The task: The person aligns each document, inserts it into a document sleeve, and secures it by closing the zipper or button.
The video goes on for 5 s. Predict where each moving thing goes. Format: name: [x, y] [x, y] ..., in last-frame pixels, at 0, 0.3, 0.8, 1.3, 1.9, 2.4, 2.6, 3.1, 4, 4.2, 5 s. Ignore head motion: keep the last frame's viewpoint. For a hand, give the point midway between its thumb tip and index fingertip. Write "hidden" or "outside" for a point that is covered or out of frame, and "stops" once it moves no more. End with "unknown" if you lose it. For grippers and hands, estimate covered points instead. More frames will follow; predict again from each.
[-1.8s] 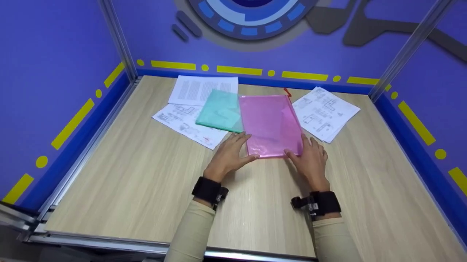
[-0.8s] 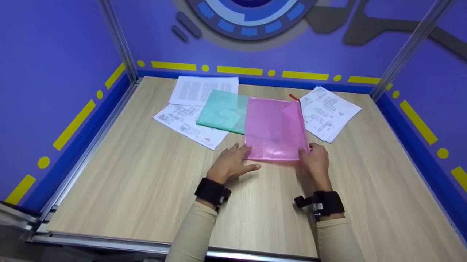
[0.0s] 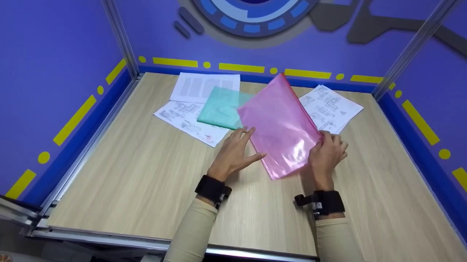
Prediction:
pink zippered document sleeve: [279, 126] [281, 133] [282, 137] [288, 146] [298, 149] [301, 158] [302, 158] [302, 155] [303, 154] [303, 154] [312, 146]
left hand: [262, 143] [254, 131] [240, 121] [254, 133] [270, 141] [277, 146] [277, 146] stops
right hand: [323, 138] [328, 135] [333, 133] [334, 131] [283, 142] [275, 148] [277, 147] [280, 147] [286, 145] stops

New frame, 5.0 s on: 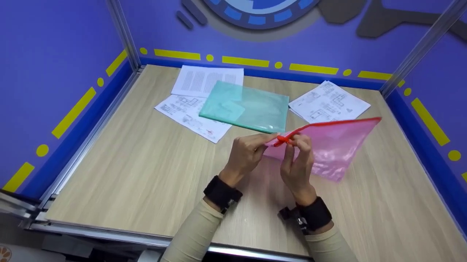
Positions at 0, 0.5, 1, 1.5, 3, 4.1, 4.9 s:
pink zippered document sleeve: [317, 146] [299, 120] stops
right hand: [292, 144] [280, 142] [284, 140] [289, 139] [296, 138] [290, 138] [298, 136]

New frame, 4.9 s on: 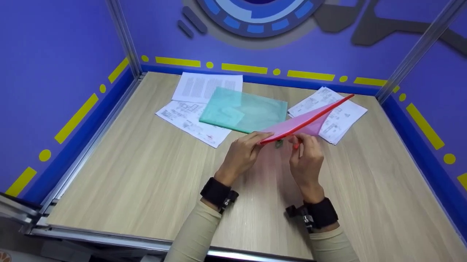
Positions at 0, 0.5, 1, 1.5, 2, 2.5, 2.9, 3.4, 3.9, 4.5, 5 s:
left hand: [272, 140] [273, 141] [270, 139] [265, 138] [264, 138] [263, 138] [263, 138] [263, 137] [261, 136] [253, 133] [249, 131]
right hand: [296, 139] [299, 140] [301, 139] [303, 138] [307, 136] [309, 137] [314, 135] [317, 135] [319, 135] [323, 135] [323, 135]

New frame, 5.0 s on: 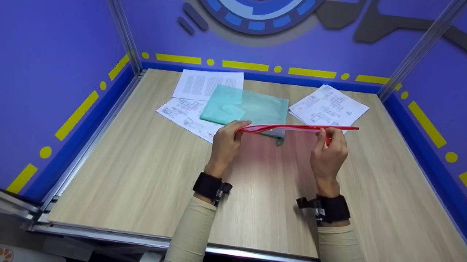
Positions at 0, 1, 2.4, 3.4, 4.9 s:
pink zippered document sleeve: [293, 129] [288, 126] [277, 122] [278, 124] [290, 136]
left hand: [250, 129] [243, 125] [223, 118] [228, 119] [284, 147]
right hand: [325, 133] [328, 132] [337, 132] [340, 133] [313, 132]

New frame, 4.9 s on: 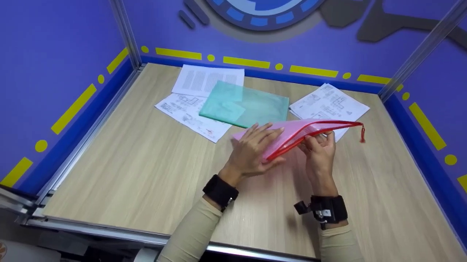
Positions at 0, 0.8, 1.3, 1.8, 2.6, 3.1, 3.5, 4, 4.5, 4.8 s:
pink zippered document sleeve: [290, 135] [251, 142] [256, 134] [259, 132] [243, 124] stops
stack of technical drawing sheets: [329, 108] [329, 108] [329, 108] [329, 108] [329, 108] [332, 127] [335, 133] [343, 144] stops
left hand: [284, 146] [276, 152] [269, 148] [265, 140] [255, 132] stops
right hand: [313, 131] [281, 141] [285, 141] [286, 139] [322, 142] [328, 144] [325, 153] [324, 149] [326, 155] [332, 153]

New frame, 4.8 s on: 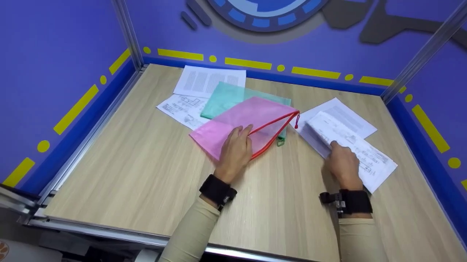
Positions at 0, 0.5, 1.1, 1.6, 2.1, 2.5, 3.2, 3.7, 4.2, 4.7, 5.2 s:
pink zippered document sleeve: [243, 128] [241, 127] [239, 126] [237, 128] [235, 128] [230, 127] [223, 126] [219, 125] [219, 125] [230, 128] [236, 130]
stack of technical drawing sheets: [348, 148] [336, 123] [360, 107] [342, 124] [340, 123] [337, 121] [294, 132] [278, 139] [277, 138] [275, 142] [272, 144]
left hand: [253, 134] [251, 133] [250, 132] [254, 141] [255, 140] [246, 132] [243, 129] [240, 127] [237, 124] [254, 135] [262, 141]
right hand: [334, 156] [345, 133] [375, 132] [362, 139] unknown

